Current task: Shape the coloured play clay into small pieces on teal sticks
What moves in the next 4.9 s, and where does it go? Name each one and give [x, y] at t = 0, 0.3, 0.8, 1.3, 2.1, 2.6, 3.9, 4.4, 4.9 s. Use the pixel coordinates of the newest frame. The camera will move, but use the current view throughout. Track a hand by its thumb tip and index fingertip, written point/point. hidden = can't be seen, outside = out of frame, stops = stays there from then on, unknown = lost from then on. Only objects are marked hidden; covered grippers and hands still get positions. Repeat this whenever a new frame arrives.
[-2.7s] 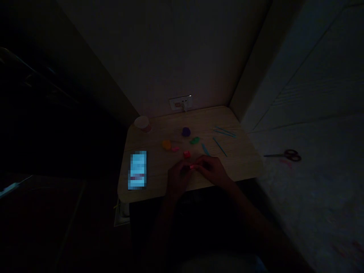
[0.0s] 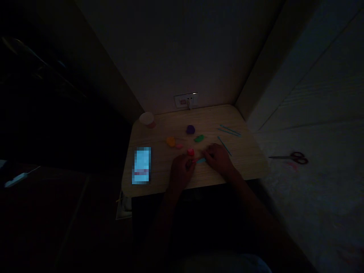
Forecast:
teal plastic clay knife: [202, 160] [202, 159] [202, 160] [201, 160] [201, 158] [195, 159] [197, 153] [198, 156] [197, 158]
red clay lump: [191, 152] [191, 152] [191, 152] [190, 144] stops
left hand: [194, 162]/[195, 162] [195, 163]/[196, 158] [196, 162]/[192, 160] [192, 147]/[190, 144] [195, 160]/[195, 159] [196, 162]/[196, 159] [198, 178]/[203, 165] [203, 187]/[204, 165] [201, 187]/[204, 166]
right hand: [200, 151]/[206, 161] [202, 150]/[206, 158] [202, 151]/[205, 158] [202, 150]/[205, 159] [203, 149]/[206, 156] [198, 151]/[202, 155] [205, 153]/[198, 153] [205, 157]/[197, 157] [205, 159]/[197, 160]

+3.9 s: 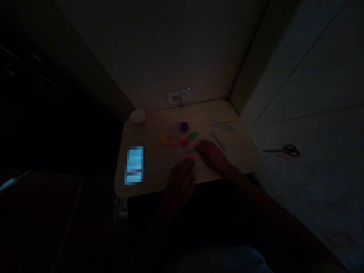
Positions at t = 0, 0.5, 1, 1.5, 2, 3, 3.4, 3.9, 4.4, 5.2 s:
teal plastic clay knife: [192, 150] [193, 153] [192, 156] [196, 151] [193, 158] [193, 156] [193, 147] [191, 154] [195, 150] [190, 157]
left hand: [193, 176]/[198, 163] [199, 184]/[199, 162] [196, 184]/[199, 163] [195, 184]/[198, 166] [187, 163]/[189, 156] [185, 162]/[192, 153] [189, 156]/[183, 151] [191, 156]/[186, 156] [188, 160]/[187, 157] [186, 159]/[186, 159]
right hand: [199, 150]/[193, 151] [200, 155]/[192, 155] [200, 156]/[192, 157] [202, 151]/[195, 151] [198, 155]/[198, 158] [196, 155]/[197, 158] [201, 150]/[193, 150] [199, 155]/[189, 157] [201, 150]/[196, 150] [191, 152]/[194, 154]

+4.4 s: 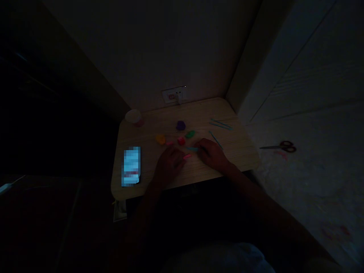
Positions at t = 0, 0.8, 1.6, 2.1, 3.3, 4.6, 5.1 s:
teal plastic clay knife: [193, 149] [188, 156] [186, 156] [191, 159] [190, 157] [190, 156] [192, 152]
right hand: [199, 149]/[193, 149] [189, 152]/[191, 153] [187, 152]/[190, 153] [191, 152]/[193, 155] [194, 155]/[193, 158] [195, 155]/[194, 159] [198, 151]/[197, 154]

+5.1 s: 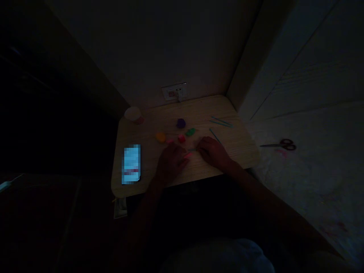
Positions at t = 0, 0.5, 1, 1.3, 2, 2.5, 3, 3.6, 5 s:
teal plastic clay knife: [192, 149] [191, 154] [191, 151] [190, 153] [191, 155] [190, 159] [190, 159] [192, 157] [191, 152]
left hand: [189, 157]/[187, 153] [192, 155]/[188, 153] [188, 158]/[184, 153] [188, 157]/[184, 154] [189, 157]/[185, 156] [180, 162]/[187, 156] stops
right hand: [199, 148]/[197, 152] [199, 153]/[195, 156] [199, 150]/[194, 151] [198, 153]/[187, 153] [199, 160]/[188, 157] [195, 161]/[194, 163] [197, 159]/[196, 162] [199, 156]/[199, 161] [196, 152]/[196, 154]

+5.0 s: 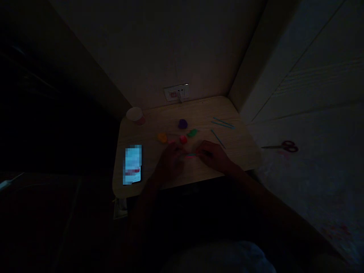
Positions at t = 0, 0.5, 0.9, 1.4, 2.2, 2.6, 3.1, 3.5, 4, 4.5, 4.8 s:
left hand: [183, 162]/[188, 154] [183, 155]/[184, 151] [183, 156]/[185, 154] [184, 158]/[184, 157] [183, 157]/[184, 157] [183, 158]/[183, 158] [183, 158]/[183, 160] [184, 156]/[185, 157] [184, 157]/[184, 157] [183, 157]/[184, 158] [182, 156]/[182, 153]

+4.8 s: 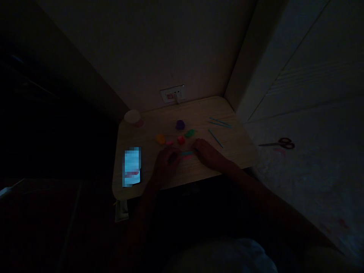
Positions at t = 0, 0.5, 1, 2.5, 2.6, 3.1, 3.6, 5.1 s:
left hand: [181, 157]/[181, 154] [188, 157]/[184, 155] [186, 157]/[186, 158] [185, 159]/[185, 157] [185, 159]/[185, 157] [185, 159]/[185, 157] [185, 158]/[185, 157] [185, 156]/[186, 156]

